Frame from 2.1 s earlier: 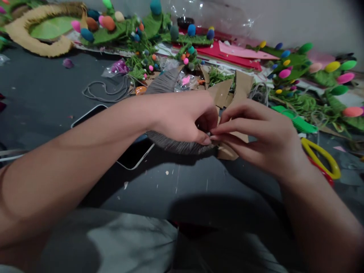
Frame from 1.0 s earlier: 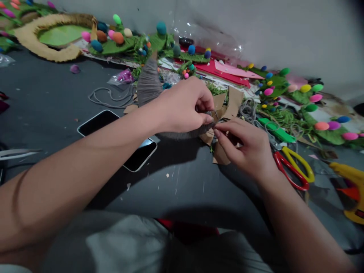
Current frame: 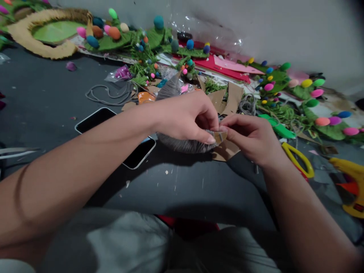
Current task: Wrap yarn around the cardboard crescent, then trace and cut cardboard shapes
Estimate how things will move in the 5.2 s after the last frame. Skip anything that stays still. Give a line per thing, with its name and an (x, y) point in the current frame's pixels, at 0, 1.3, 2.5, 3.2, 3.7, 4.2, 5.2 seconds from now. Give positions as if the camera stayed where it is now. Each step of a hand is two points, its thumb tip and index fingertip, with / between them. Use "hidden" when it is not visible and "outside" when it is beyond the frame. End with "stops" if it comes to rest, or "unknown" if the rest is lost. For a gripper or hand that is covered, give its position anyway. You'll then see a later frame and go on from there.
yarn-wrapped cardboard crescent: (173, 141) (176, 135) (136, 78) (155, 84) (159, 88) (161, 89) (158, 98)
grey yarn strand: (221, 128) (225, 129) (227, 113) (217, 118) (217, 117) (220, 116) (212, 127)
left hand: (213, 141)/(213, 139) (218, 128)/(218, 123) (196, 114)/(194, 111) (212, 121)/(212, 118) (213, 114)/(215, 111) (214, 114)/(217, 106) (209, 119)/(209, 114)
right hand: (217, 132)/(217, 131) (216, 127)/(219, 131) (250, 112)/(251, 116) (218, 119)/(216, 123) (218, 119)/(217, 130) (220, 114)/(218, 126) (217, 134)/(213, 136)

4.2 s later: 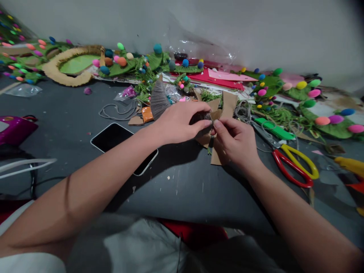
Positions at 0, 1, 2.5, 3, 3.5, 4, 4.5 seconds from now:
yarn-wrapped cardboard crescent: (160, 105) (159, 112) (170, 114) (170, 116) (174, 105) (165, 105) (155, 110)
grey yarn strand: (214, 124) (208, 134) (213, 139) (216, 136) (222, 129) (218, 126) (207, 138)
left hand: (208, 122)/(211, 115) (205, 127)/(205, 122) (212, 144)/(209, 145) (209, 144)/(208, 146) (216, 137)/(218, 134) (212, 122)/(214, 118) (203, 132)/(201, 132)
right hand: (213, 123)/(213, 133) (213, 140)/(209, 142) (217, 141)/(214, 141) (215, 138)/(219, 137) (221, 127)/(226, 132) (216, 128)/(216, 128) (212, 142)/(208, 142)

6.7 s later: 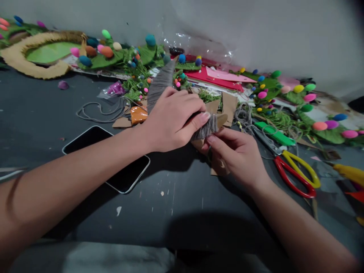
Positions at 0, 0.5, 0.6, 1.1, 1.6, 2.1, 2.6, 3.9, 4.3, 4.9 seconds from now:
yarn-wrapped cardboard crescent: (159, 93) (146, 102) (145, 105) (164, 110) (160, 101) (148, 109) (166, 117) (157, 112) (171, 107) (138, 92)
grey yarn strand: (208, 137) (199, 144) (198, 144) (207, 142) (215, 140) (202, 145) (209, 144) (207, 144) (217, 134) (203, 140)
left hand: (207, 116)/(200, 121) (199, 122)/(188, 128) (198, 123)/(187, 130) (203, 142)/(193, 148) (210, 117)/(195, 129) (199, 132)/(185, 141) (207, 146)/(193, 153) (204, 139)/(192, 147) (214, 138)/(198, 147) (197, 114)/(184, 124)
right hand: (206, 137)/(204, 146) (204, 149)/(198, 148) (205, 150)/(197, 148) (211, 144)/(208, 144) (212, 139)/(210, 145) (208, 148)/(204, 148) (212, 145)/(210, 148) (210, 145)/(211, 144) (218, 136)/(216, 140) (208, 148)/(203, 146)

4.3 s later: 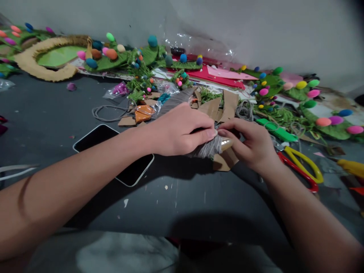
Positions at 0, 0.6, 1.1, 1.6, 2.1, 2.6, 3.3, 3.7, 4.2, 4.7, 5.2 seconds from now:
yarn-wrapped cardboard crescent: (173, 105) (143, 91) (159, 97) (168, 96) (146, 90) (166, 101) (166, 103) (165, 103) (164, 102) (159, 105) (161, 108)
grey yarn strand: (218, 130) (205, 136) (211, 135) (214, 133) (207, 138) (217, 129) (213, 147) (215, 141) (212, 142) (207, 148) (209, 143)
left hand: (215, 133)/(200, 142) (198, 110)/(186, 121) (203, 131)/(191, 137) (209, 135)/(199, 141) (199, 120)/(188, 126) (206, 143)/(194, 148) (199, 143)/(190, 151) (204, 142)/(192, 148) (204, 136)/(194, 142) (201, 136)/(187, 142) (204, 143)/(191, 149)
right hand: (219, 132)/(218, 136) (210, 144)/(205, 142) (215, 138)/(211, 138) (216, 135)/(214, 138) (210, 142)/(208, 143) (219, 133)/(218, 134) (218, 150)/(217, 149) (219, 145)/(218, 144) (214, 150)/(204, 130) (210, 150)/(210, 149) (211, 142)/(212, 146)

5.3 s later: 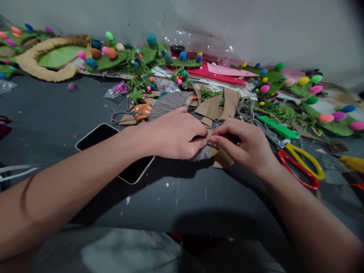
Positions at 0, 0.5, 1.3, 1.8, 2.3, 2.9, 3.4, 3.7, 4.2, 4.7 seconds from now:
yarn-wrapped cardboard crescent: (165, 106) (159, 97) (161, 105) (162, 98) (147, 101) (170, 110) (150, 100) (150, 104) (170, 110) (157, 101)
grey yarn strand: (210, 140) (218, 131) (214, 134) (221, 136) (209, 134) (214, 135) (204, 139) (207, 137) (216, 131) (214, 129)
left hand: (207, 142)/(193, 148) (209, 112)/(195, 125) (209, 136)/(197, 144) (212, 116)/(200, 129) (200, 120)/(188, 130) (209, 138)/(195, 146) (203, 111)/(192, 123) (203, 121)/(191, 130) (208, 141)/(205, 151) (202, 117)/(205, 110)
right hand: (210, 138)/(214, 142) (213, 131)/(213, 141) (218, 136)/(215, 137) (216, 133)/(216, 139) (214, 139)/(209, 139) (216, 135)/(216, 138) (208, 144)/(204, 145) (211, 141)/(207, 143) (219, 130)/(219, 134) (215, 132)/(214, 138)

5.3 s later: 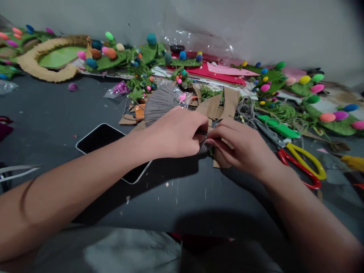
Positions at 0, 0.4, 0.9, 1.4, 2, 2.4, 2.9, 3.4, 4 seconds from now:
yarn-wrapped cardboard crescent: (158, 108) (175, 129) (155, 110) (157, 107) (179, 128) (148, 103) (166, 114) (177, 123) (164, 115)
grey yarn strand: (207, 140) (214, 137) (209, 130) (209, 141) (218, 128) (203, 139) (209, 141) (223, 134) (209, 144)
left hand: (200, 138)/(202, 139) (206, 147)/(214, 135) (198, 116)/(199, 102) (197, 138)/(201, 127) (209, 135)/(209, 125) (194, 125)/(197, 112) (202, 147)/(205, 135) (205, 123)/(204, 110) (204, 145)/(204, 131)
right hand: (210, 141)/(210, 142) (213, 140)/(216, 141) (213, 133)/(210, 138) (213, 141)/(212, 142) (218, 133)/(218, 136) (209, 143)/(206, 146) (212, 142)/(212, 143) (217, 135)/(216, 142) (212, 144)/(213, 145)

